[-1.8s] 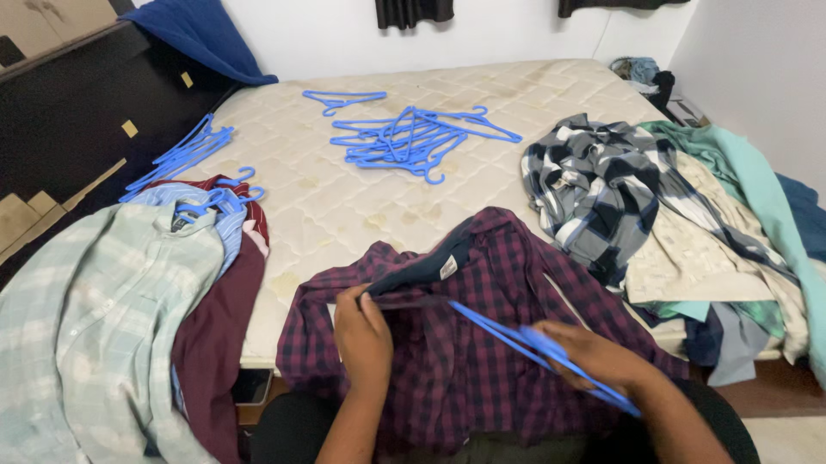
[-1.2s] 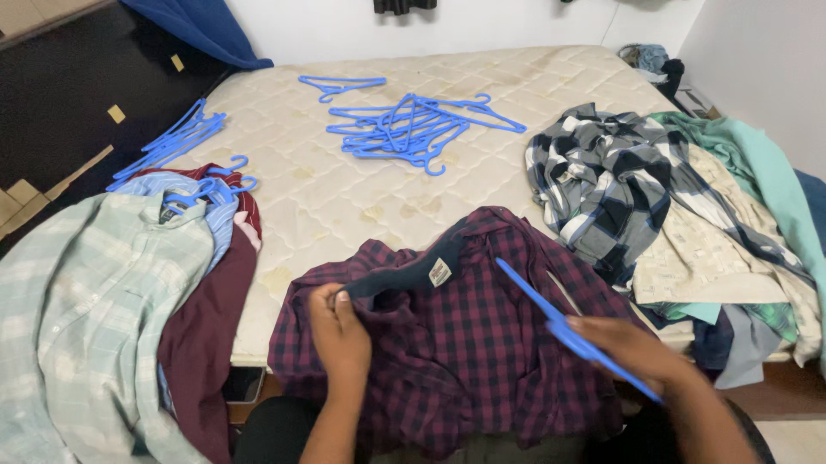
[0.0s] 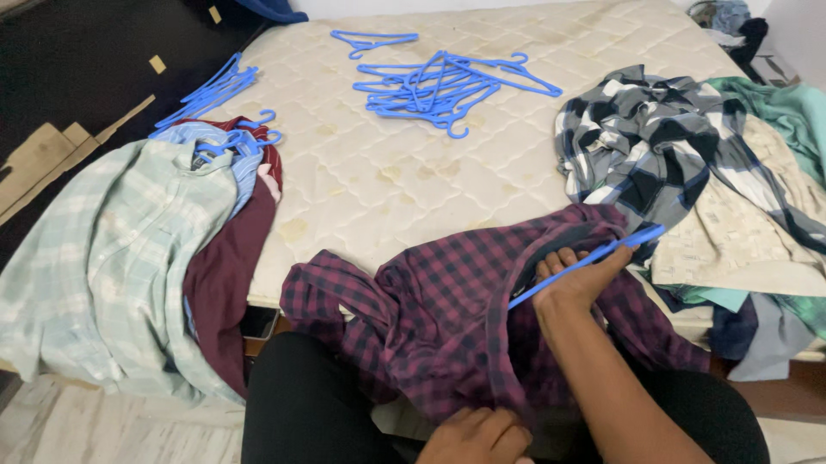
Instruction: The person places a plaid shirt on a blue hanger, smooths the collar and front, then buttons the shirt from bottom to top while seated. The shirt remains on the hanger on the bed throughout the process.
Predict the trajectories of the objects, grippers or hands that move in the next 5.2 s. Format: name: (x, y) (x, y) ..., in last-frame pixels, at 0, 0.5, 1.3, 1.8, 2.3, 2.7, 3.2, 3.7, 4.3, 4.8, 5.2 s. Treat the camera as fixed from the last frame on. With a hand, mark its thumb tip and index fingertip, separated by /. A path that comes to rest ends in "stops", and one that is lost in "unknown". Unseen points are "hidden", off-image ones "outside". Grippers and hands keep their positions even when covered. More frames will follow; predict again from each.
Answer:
purple and navy plaid shirt: (465, 316) (475, 335) (454, 326) (455, 338) (440, 330) (444, 321) (425, 320) (436, 316) (461, 317) (461, 318) (457, 295)
blue plastic hanger: (587, 260) (498, 270) (491, 357) (499, 299) (512, 284) (457, 252) (443, 259) (447, 262) (467, 254) (465, 254) (448, 236)
left hand: (531, 459)/(519, 435) (426, 321)/(436, 306) (393, 335)/(416, 317) (374, 318)/(388, 287) (324, 288)/(342, 253) (379, 241)/(378, 228) (375, 244)/(375, 234) (402, 221)/(401, 220) (444, 281)/(446, 266) (469, 303)/(465, 286) (445, 272)/(440, 271)
right hand: (638, 247)/(584, 266) (517, 260)/(495, 274) (504, 306)/(502, 287) (556, 257)/(561, 252) (550, 345)/(586, 327) (521, 266)/(533, 258) (492, 306)/(516, 291) (502, 284)/(509, 282) (500, 270)/(516, 274) (503, 254)/(519, 268) (531, 238)/(550, 251)

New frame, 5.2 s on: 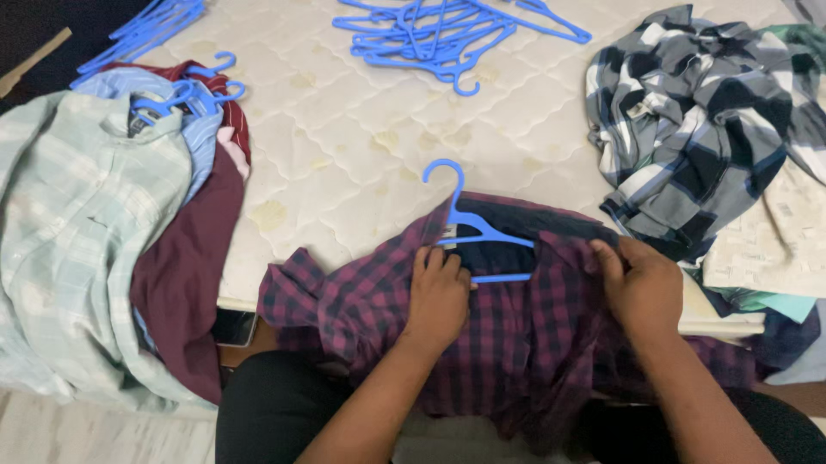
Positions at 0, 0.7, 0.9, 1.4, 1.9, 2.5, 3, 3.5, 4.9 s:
purple and navy plaid shirt: (490, 316) (458, 314) (456, 318) (467, 321) (468, 324) (467, 322) (469, 328) (473, 323) (472, 322)
blue plastic hanger: (478, 237) (433, 172) (414, 174) (447, 238) (462, 257) (466, 226) (444, 167) (441, 173) (437, 184)
left hand: (475, 285)/(467, 282) (441, 268)/(453, 252) (432, 286)/(451, 271) (445, 285)/(446, 287) (453, 283)/(454, 282) (464, 277)/(469, 272) (467, 285)/(463, 278) (470, 282)/(464, 277) (483, 288)/(480, 278)
right hand: (592, 244)/(616, 260) (493, 291)/(489, 274) (498, 287)/(484, 271) (477, 301)/(475, 290) (473, 299)/(474, 288) (475, 295)/(478, 285) (478, 294)/(483, 281) (478, 291)/(479, 276) (490, 283)/(487, 287)

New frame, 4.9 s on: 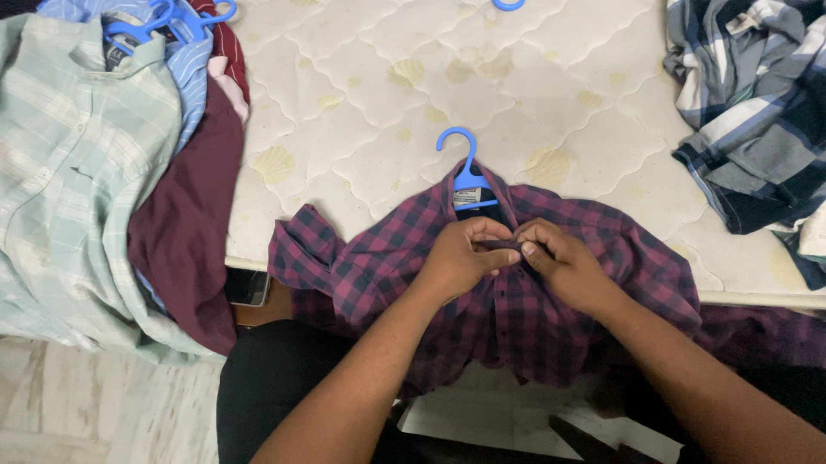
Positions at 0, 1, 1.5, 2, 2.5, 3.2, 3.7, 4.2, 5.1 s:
purple and navy plaid shirt: (501, 294) (485, 305) (509, 253) (506, 183) (510, 162) (508, 248) (517, 237) (507, 227) (505, 232)
blue plastic hanger: (471, 192) hidden (463, 24) outside outside (586, 172) stops
left hand: (515, 256)/(513, 242) (428, 207)/(421, 202) (450, 201)/(416, 157) (449, 71)/(424, 32) (453, 42)/(426, 3) (469, 351)/(440, 306) (426, 313)/(417, 314) (394, 309)/(377, 303) (563, 390)/(518, 348)
right hand: (523, 247)/(520, 252) (541, 242)/(549, 223) (575, 147)/(589, 137) (575, 47)/(595, 38) (580, 16)/outside (562, 344)/(590, 285) (548, 439)/(577, 380) (565, 375)/(603, 368) (578, 364)/(580, 366)

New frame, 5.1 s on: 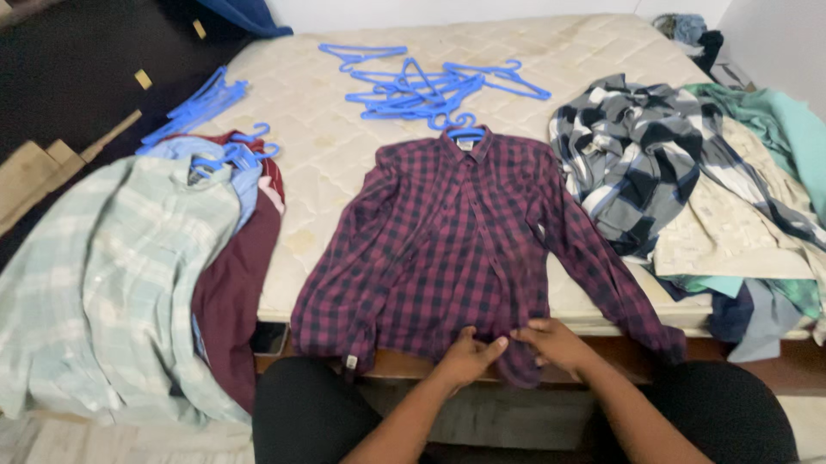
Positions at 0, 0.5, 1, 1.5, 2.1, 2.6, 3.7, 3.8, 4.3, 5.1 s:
left hand: (505, 340)/(476, 332) (470, 316)/(467, 294) (446, 340)/(455, 308) (416, 332)/(399, 317) (429, 368)/(413, 356) (362, 298)/(349, 297) (442, 311)/(442, 305) (456, 312)/(460, 303) (450, 311)/(448, 302) (454, 338)/(450, 330)
right hand: (517, 334)/(521, 344) (491, 370)/(521, 324) (561, 329)/(561, 334) (595, 371)/(607, 353) (579, 347)/(589, 334) (575, 310)/(604, 302) (540, 301)/(545, 293) (512, 308)/(514, 297) (496, 345)/(470, 305) (512, 317)/(518, 295)

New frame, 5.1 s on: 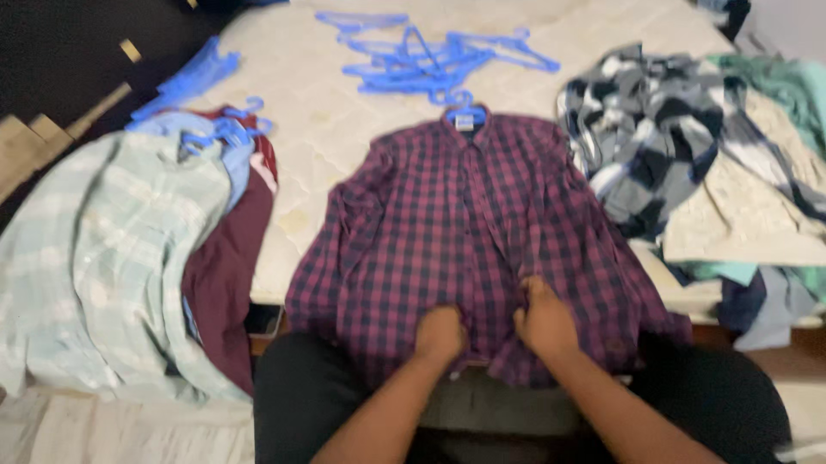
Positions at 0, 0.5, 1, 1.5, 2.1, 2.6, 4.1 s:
left hand: (459, 328)/(454, 319) (461, 351)/(450, 340) (461, 348)/(456, 337) (457, 347)/(454, 341) (459, 347)/(461, 348) (480, 344)/(475, 341) (487, 344)/(487, 337)
right hand: (519, 308)/(525, 285) (532, 377)/(534, 365) (514, 389)/(521, 387) (514, 370)/(516, 367) (481, 338)/(498, 339) (525, 342)/(535, 327) (498, 355)/(495, 349)

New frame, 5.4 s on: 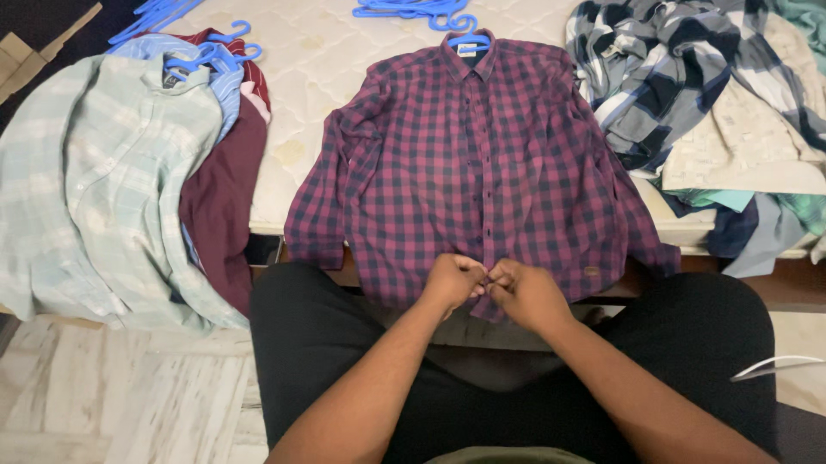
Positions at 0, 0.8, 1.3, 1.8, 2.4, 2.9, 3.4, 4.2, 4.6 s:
left hand: (484, 269)/(487, 272) (482, 272)/(481, 272) (485, 275)/(484, 259) (480, 282)/(479, 265) (480, 284)/(479, 272) (480, 283)/(482, 273) (480, 284)/(479, 274) (468, 292)/(470, 282) (470, 244)/(467, 229)
right hand: (491, 290)/(492, 282) (487, 290)/(502, 281) (494, 289)/(498, 288) (489, 297)/(498, 295) (499, 283)/(499, 280) (495, 282)/(493, 278) (491, 292)/(490, 278) (495, 281)/(497, 276) (494, 242)/(496, 235)

